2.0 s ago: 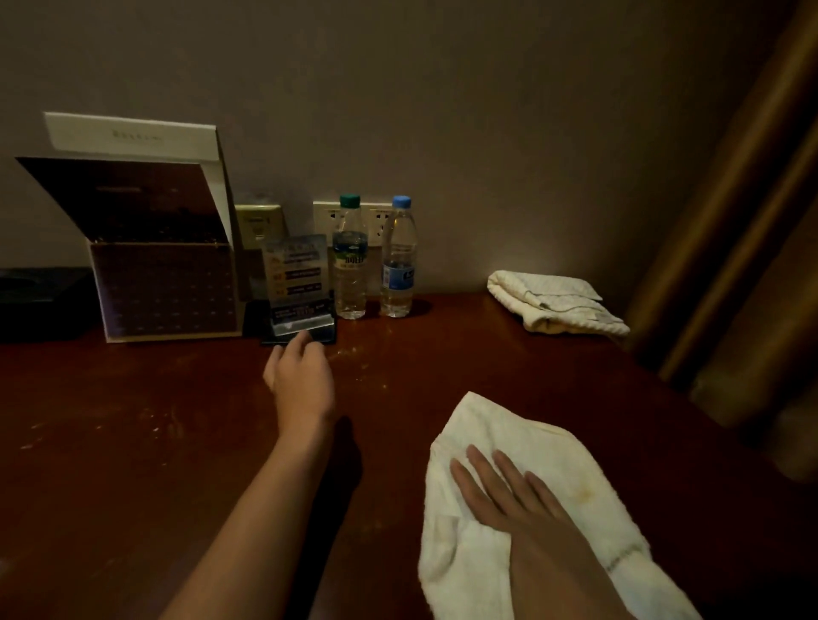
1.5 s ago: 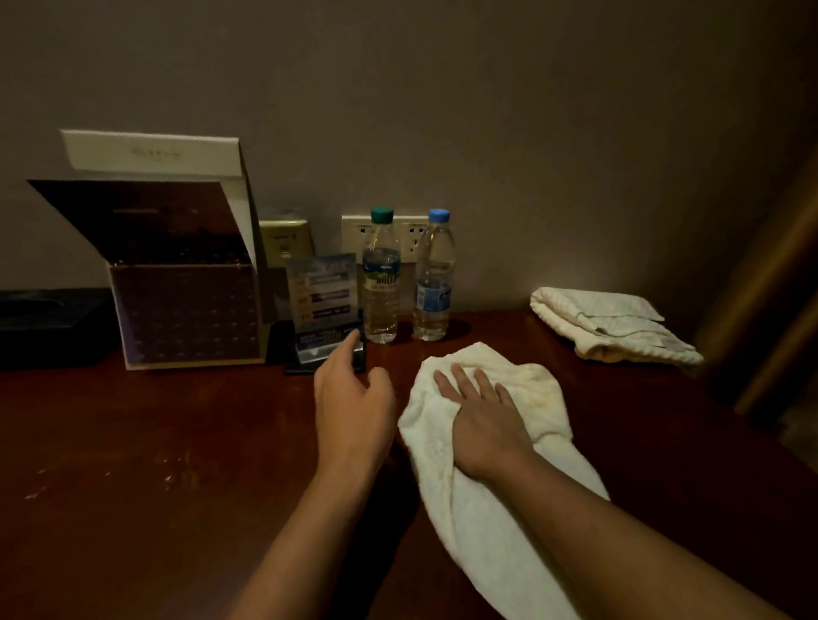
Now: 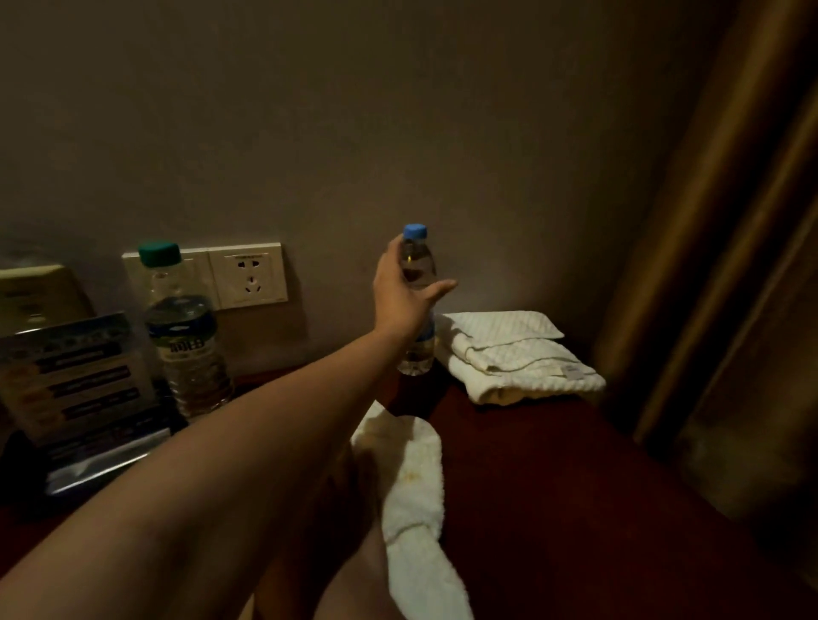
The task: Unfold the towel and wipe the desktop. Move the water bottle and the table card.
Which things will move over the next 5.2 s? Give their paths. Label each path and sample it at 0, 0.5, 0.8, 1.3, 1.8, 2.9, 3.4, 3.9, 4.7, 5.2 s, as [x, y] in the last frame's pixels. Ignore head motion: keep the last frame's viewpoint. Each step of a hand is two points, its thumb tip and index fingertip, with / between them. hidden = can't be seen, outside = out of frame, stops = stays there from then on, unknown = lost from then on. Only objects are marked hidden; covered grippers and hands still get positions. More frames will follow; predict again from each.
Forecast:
white wiping towel: [347, 533] [345, 540] [341, 561] [340, 556] [344, 548] [326, 511] [314, 462] [303, 495] outside outside
green-capped water bottle: [185, 337] [185, 337] [189, 338] [271, 308] [376, 308] stops
left hand: [458, 283]/[414, 240] [291, 272]/[239, 194] [219, 308]/[140, 242] [290, 292]/[258, 216] [392, 290]/[366, 236] outside/[32, 438] outside outside/[30, 421] outside/[318, 547] outside

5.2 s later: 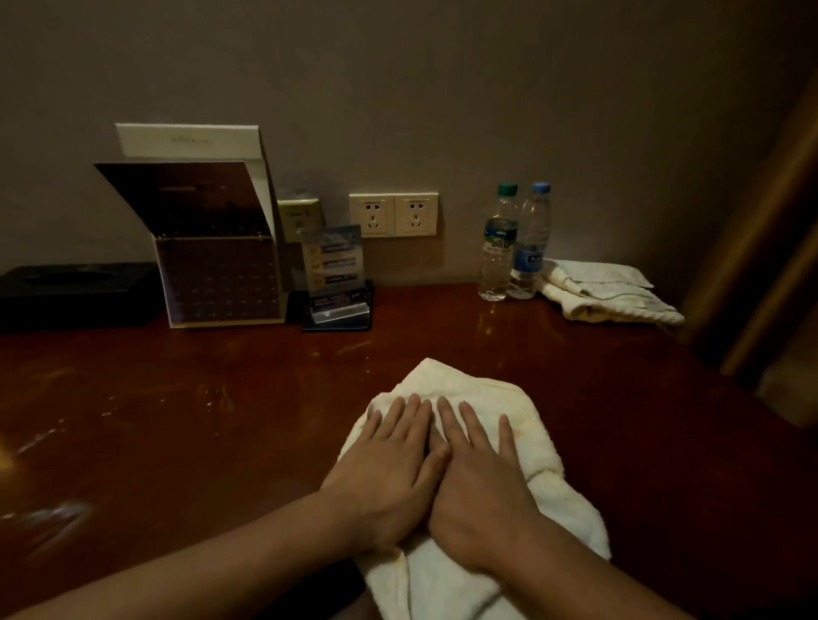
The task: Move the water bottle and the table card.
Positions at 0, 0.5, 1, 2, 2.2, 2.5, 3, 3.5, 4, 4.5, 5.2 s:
white wiping towel: [467, 486] [449, 403] [445, 347] [445, 338] [452, 353] [460, 405] [474, 534] [466, 450] [449, 357] [446, 345] [444, 410]
left hand: [451, 446]/[434, 394] [426, 347]/[422, 326] [418, 304]/[414, 302] [421, 304]/[409, 295] [429, 321]/[416, 307] [435, 368]/[419, 343] [451, 487]/[420, 429] [438, 388]/[417, 359] [427, 306]/[417, 303] [431, 304]/[415, 310] [330, 311]/[306, 287]
right hand: [408, 481]/[418, 402] [399, 374]/[414, 325] [407, 332]/[412, 289] [414, 334]/[414, 293] [422, 349]/[418, 308] [419, 396]/[419, 344] [413, 517]/[416, 432] [401, 429]/[413, 364] [409, 339]/[411, 296] [408, 342]/[414, 297] [393, 392]/[405, 350]

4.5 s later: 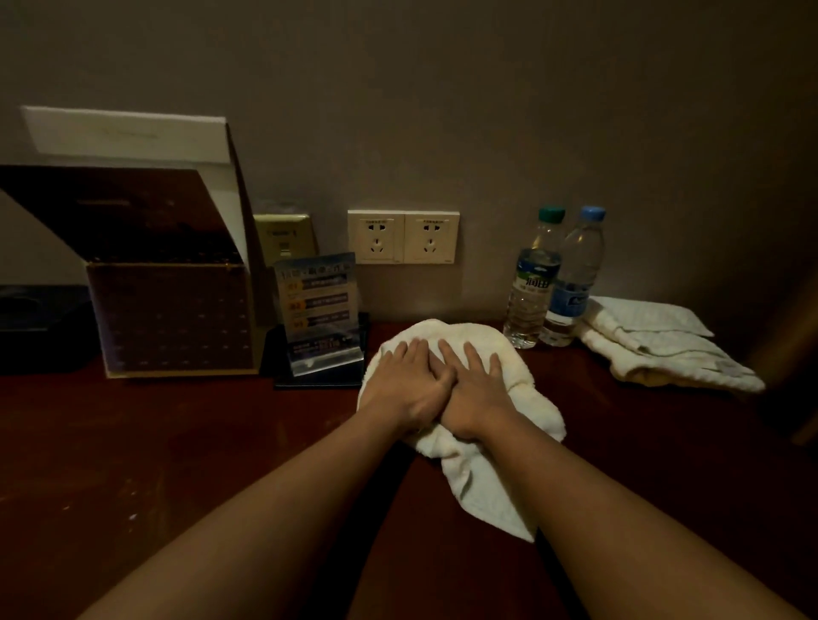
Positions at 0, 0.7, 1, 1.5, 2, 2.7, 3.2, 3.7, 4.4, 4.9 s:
white wiping towel: [465, 409] [470, 532] [470, 529] [470, 537] [501, 597] outside [381, 472] [376, 406] [391, 492] [399, 557]
acrylic table card with black base: [320, 317] [320, 317] [326, 314] [412, 309] [487, 317] stops
left hand: [449, 359]/[426, 358] [315, 371]/[285, 335] [326, 391]/[319, 358] [420, 375]/[395, 392] [504, 374]/[477, 378] [442, 585]/[449, 497] [385, 387]/[370, 362] [376, 338]/[372, 323] [386, 422]/[378, 384] [388, 458]/[367, 410]
right hand: [417, 402]/[425, 342] [399, 508]/[415, 430] [398, 507]/[413, 427] [396, 505]/[414, 436] [409, 585]/[442, 544] outside/[376, 495] [309, 436]/[353, 369] [321, 372]/[365, 328] [333, 475]/[363, 393] [316, 523]/[356, 424]

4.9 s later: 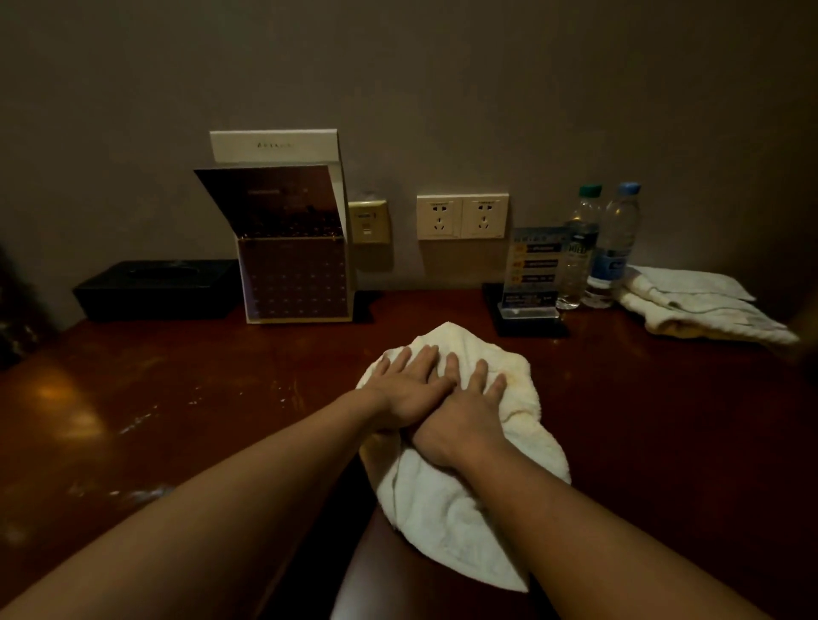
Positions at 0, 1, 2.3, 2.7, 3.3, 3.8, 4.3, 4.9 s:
white wiping towel: [463, 445] [437, 351] [486, 575] [461, 445] [449, 369] [440, 484] [443, 587] [519, 571]
left hand: [454, 373]/[435, 346] [426, 301]/[413, 295] [476, 473]/[441, 426] [450, 363]/[434, 343] [439, 310]/[426, 302] [448, 420]/[418, 378] [457, 532]/[412, 457] [531, 504]/[496, 430]
right hand: [403, 415]/[429, 352] [399, 344]/[411, 302] [399, 575]/[419, 455] [406, 417]/[420, 354] [408, 354]/[423, 304] [381, 474]/[404, 386] outside/[382, 488] [442, 539]/[467, 442]

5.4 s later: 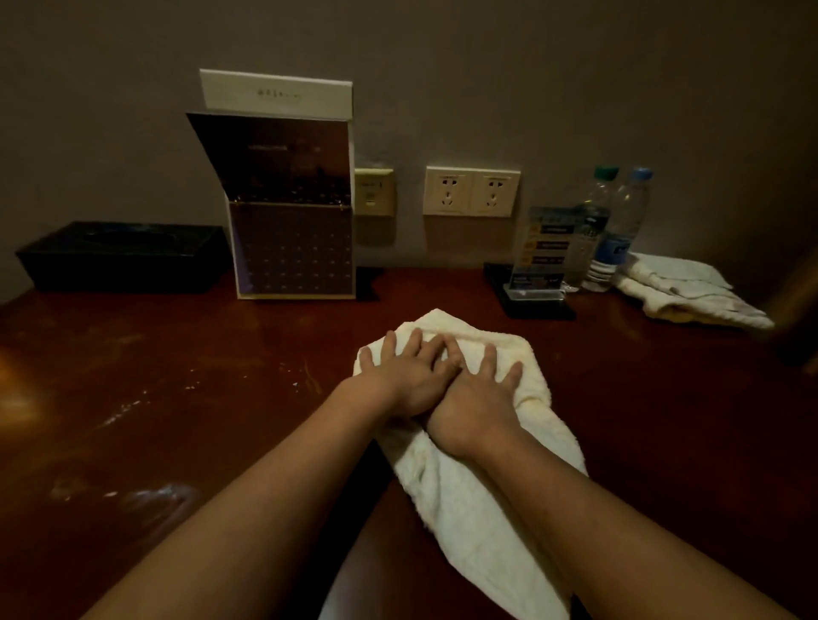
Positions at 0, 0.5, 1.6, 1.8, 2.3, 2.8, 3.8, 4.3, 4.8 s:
white wiping towel: [473, 441] [436, 419] [456, 406] [455, 410] [458, 418] [408, 417] [345, 319] [331, 345] [332, 332]
purple desk calendar: [286, 193] [286, 193] [439, 203] [458, 204] stops
left hand: [458, 355]/[442, 330] [434, 358]/[418, 333] [440, 377]/[414, 326] [441, 376]/[414, 325] [440, 373]/[413, 326] [358, 359]/[354, 327] [320, 269]/[327, 260] [296, 308]/[294, 284] [295, 291]/[297, 273]
right hand: [415, 401]/[428, 345] [386, 277]/[388, 262] [471, 273]/[474, 272] [490, 273]/[494, 274] [489, 305]/[484, 284] [355, 394]/[356, 348] [310, 294]/[324, 263] [289, 329]/[299, 291] [289, 306]/[299, 276]

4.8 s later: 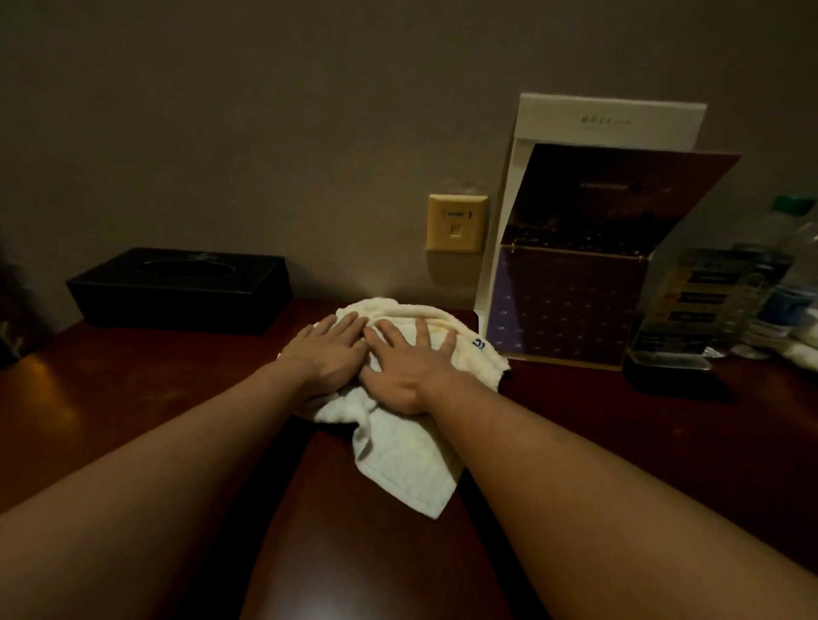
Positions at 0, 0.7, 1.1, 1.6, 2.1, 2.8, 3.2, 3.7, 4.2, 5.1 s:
white wiping towel: [403, 390] [392, 373] [402, 454] [404, 450] [366, 366] [417, 489] outside outside [403, 532] outside
left hand: [363, 338]/[364, 314] [359, 337]/[357, 312] [361, 416]/[351, 375] [348, 390]/[345, 355] [326, 329]/[320, 307] [370, 444]/[354, 397] outside outside [326, 451]/[315, 401] outside
right hand: [356, 359]/[367, 319] [354, 344]/[362, 310] [358, 434]/[364, 378] [342, 409]/[355, 361] [332, 332]/[329, 304] [372, 472]/[375, 404] outside outside [332, 478]/[335, 412] outside

